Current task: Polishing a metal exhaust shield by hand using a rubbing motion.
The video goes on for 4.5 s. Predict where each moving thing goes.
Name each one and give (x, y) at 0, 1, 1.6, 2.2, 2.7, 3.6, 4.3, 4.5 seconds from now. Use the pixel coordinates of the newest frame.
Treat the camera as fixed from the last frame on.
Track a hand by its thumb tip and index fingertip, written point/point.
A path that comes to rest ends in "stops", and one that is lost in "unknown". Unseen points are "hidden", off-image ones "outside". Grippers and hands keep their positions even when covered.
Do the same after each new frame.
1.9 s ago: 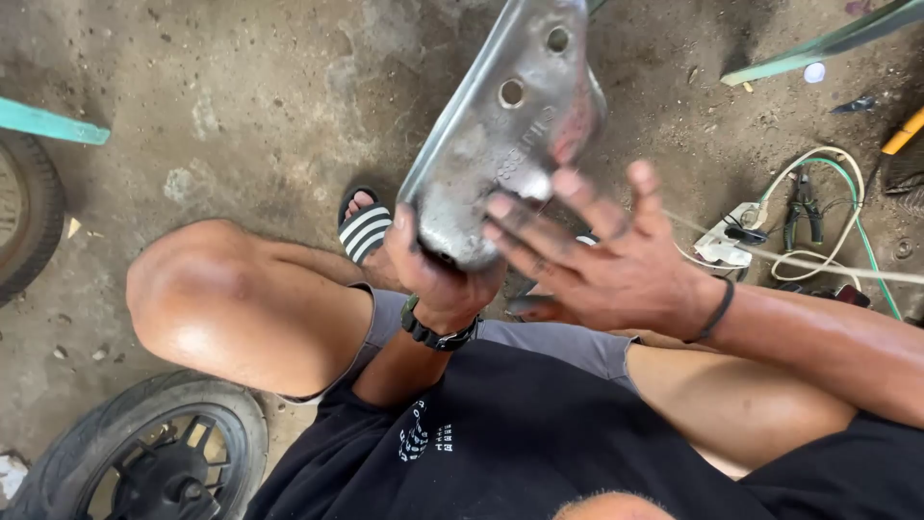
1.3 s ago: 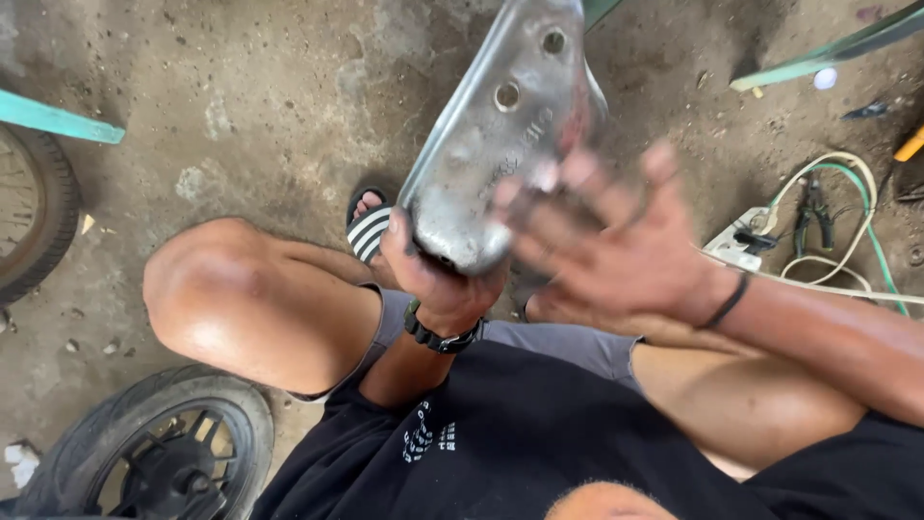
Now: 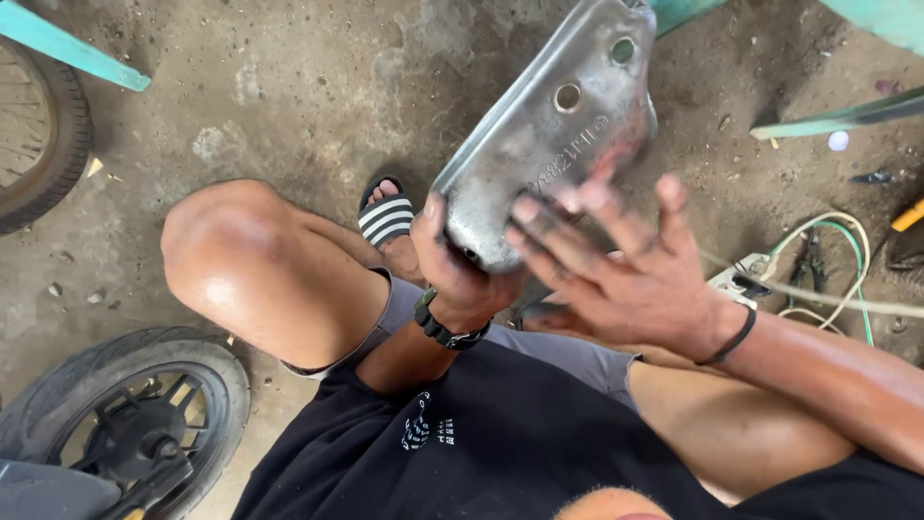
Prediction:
small dark sandpaper piece: (523, 207) (574, 143) (549, 177) (529, 205) (526, 208) (519, 213) (531, 211) (534, 210)
left hand: (429, 196)/(513, 154) (423, 197)/(475, 151) (436, 194)/(486, 159) (433, 189)/(508, 152) (435, 195)/(488, 151) (431, 195)/(501, 157) (430, 198)/(481, 142) (425, 197)/(499, 145)
right hand: (516, 339)/(504, 231) (554, 281)/(563, 156) (528, 335)/(527, 216) (511, 339)/(518, 221) (548, 329)/(551, 187) (512, 344)/(500, 234) (564, 267)/(580, 173) (523, 338)/(508, 231)

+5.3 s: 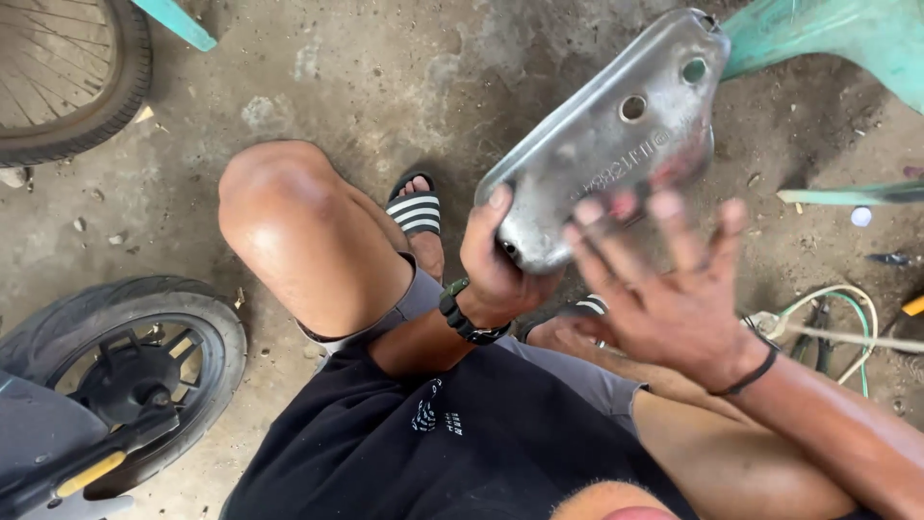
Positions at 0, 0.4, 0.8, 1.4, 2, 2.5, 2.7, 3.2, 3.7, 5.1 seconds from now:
silver metal exhaust shield: (606, 140) (605, 144) (607, 145) (624, 153) (632, 155) (642, 151) (654, 152) (648, 150) (647, 144) (634, 139)
small dark sandpaper piece: hidden hidden hidden (562, 219) (659, 167) (606, 204) (613, 198) (630, 181) (649, 162) hidden
left hand: (500, 188)/(559, 155) (486, 205)/(546, 157) (472, 187)/(559, 159) (520, 224)/(570, 204) (610, 280)/(537, 268) (611, 264)/(558, 261) (614, 258)/(581, 253) (608, 256)/(582, 253) (610, 255)/(569, 261) (597, 251)/(546, 258)
right hand: (546, 340)/(563, 223) (588, 289)/(610, 184) (538, 338)/(563, 221) (541, 343)/(553, 230) (599, 329)/(632, 201) (600, 357)/(591, 232) (606, 354)/(596, 211) (624, 356)/(609, 199) (625, 312)/(630, 190) (616, 323)/(619, 209)

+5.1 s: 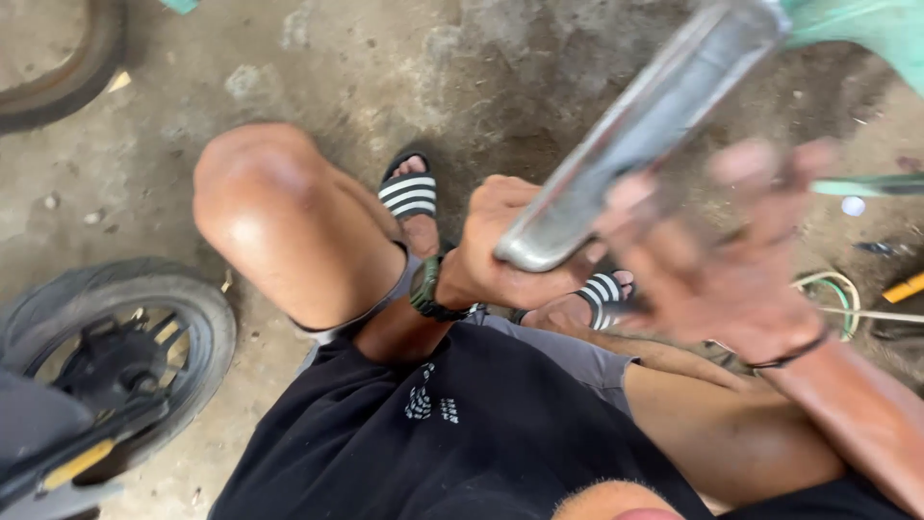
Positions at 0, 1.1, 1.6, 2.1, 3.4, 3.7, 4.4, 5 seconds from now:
silver metal exhaust shield: (645, 127) (639, 134) (623, 133) (610, 120) (656, 137) (642, 144) (633, 147) (649, 148)
small dark sandpaper piece: hidden (642, 155) (656, 135) (610, 164) (628, 169) (612, 175) (622, 186) (639, 158)
left hand: (601, 245)/(547, 251) (592, 247)/(516, 246) (552, 252)/(498, 186) (541, 231)/(496, 179) (564, 239)/(560, 198) (549, 250)/(525, 223) (534, 248)/(500, 195) (547, 252)/(515, 198)
right hand: (613, 315)/(622, 198) (601, 264)/(621, 176) (598, 293)/(620, 179) (592, 311)/(600, 179) (610, 314)/(620, 177) (568, 347)/(595, 191) (587, 326)/(602, 194) (592, 314)/(612, 191)

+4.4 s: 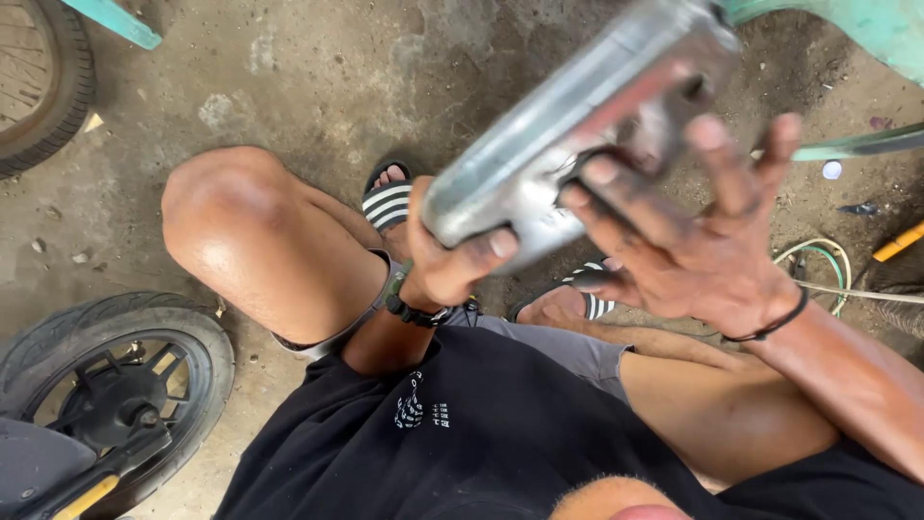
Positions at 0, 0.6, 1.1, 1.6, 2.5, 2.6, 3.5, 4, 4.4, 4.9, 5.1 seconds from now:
silver metal exhaust shield: (585, 133) (598, 132) (597, 123) (594, 127) (589, 122) (591, 122) (583, 116) (584, 124) (576, 114) (583, 114) (590, 123)
small dark sandpaper piece: (577, 172) (588, 143) (570, 164) (566, 166) (591, 135) (563, 163) (525, 186) (520, 191) (515, 195) (510, 200) (619, 99)
left hand: (501, 242)/(463, 194) (514, 245)/(477, 195) (521, 245)/(487, 195) (523, 242)/(486, 194) (528, 242)/(476, 192) (528, 241)/(479, 194) (524, 241)/(473, 195) (529, 241)/(480, 198) (530, 238)/(484, 207) (532, 244)/(483, 214) (558, 241)/(493, 245)
right hand: (560, 313)/(559, 182) (564, 301)/(567, 178) (550, 306)/(555, 180) (556, 276)/(572, 168) (563, 274)/(568, 161) (558, 298)/(561, 164) (534, 330)/(536, 190) (530, 288)/(558, 163) (559, 294)/(559, 149) (539, 334)/(520, 190) (612, 270)/(609, 106)

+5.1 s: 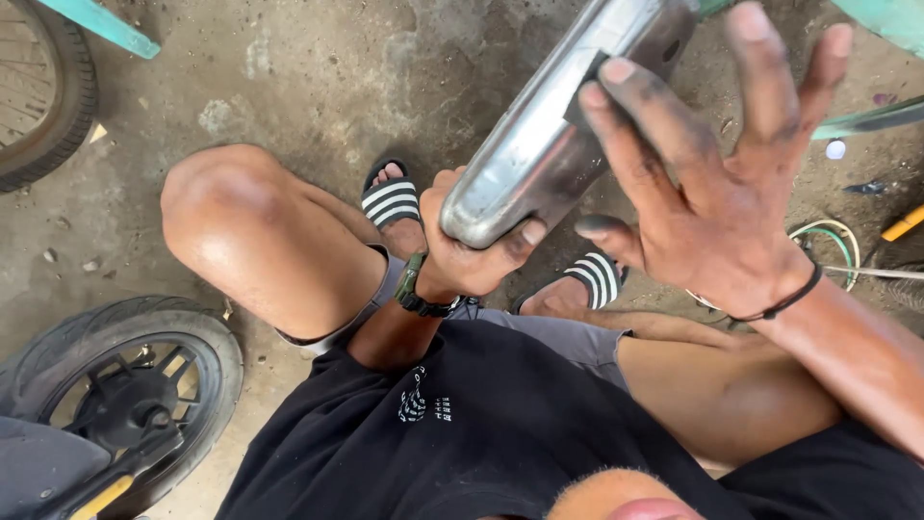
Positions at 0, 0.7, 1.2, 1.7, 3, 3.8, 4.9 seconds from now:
silver metal exhaust shield: (569, 108) (570, 96) (566, 108) (573, 112) (562, 129) stops
small dark sandpaper piece: (592, 81) (530, 166) hidden hidden hidden (593, 108) (547, 144)
left hand: (542, 227)/(480, 235) (533, 227)/(481, 233) (523, 233)/(484, 195) (525, 237)/(468, 190) (522, 247)/(463, 206) (515, 247)/(457, 193) (503, 226)/(456, 183)
right hand: (591, 249)/(586, 90) (527, 285)/(537, 155) (530, 284)/(536, 144) (552, 254)/(560, 128) (567, 293)/(562, 137) (594, 273)/(582, 111) (567, 273)/(539, 141)

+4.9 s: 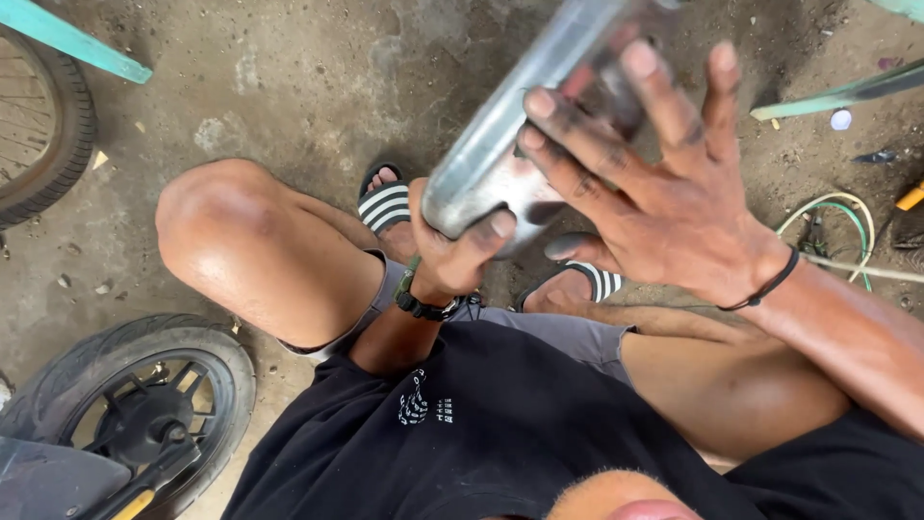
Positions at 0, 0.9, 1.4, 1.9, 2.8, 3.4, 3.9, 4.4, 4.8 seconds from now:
silver metal exhaust shield: (546, 113) (547, 119) (498, 97) (509, 78) outside outside outside outside (549, 18)
small dark sandpaper piece: (525, 136) (541, 139) (542, 122) (455, 169) (481, 42) (540, 75) (577, 20) outside (558, 98)
left hand: (494, 222)/(446, 181) (486, 233)/(439, 182) (443, 193)/(427, 140) (375, 161)/(439, 127) (321, 105)/(383, 9) (399, 83)/outside (400, 65)/outside (434, 54)/outside (425, 112)/(477, 31)
right hand: (554, 267)/(520, 134) (553, 298)/(527, 148) (550, 274)/(533, 142) (497, 311)/(458, 174) (510, 245)/(475, 74) (555, 264)/(543, 100) (562, 200)/(563, 57) (593, 163)/(603, 13) (565, 202)/(587, 53)

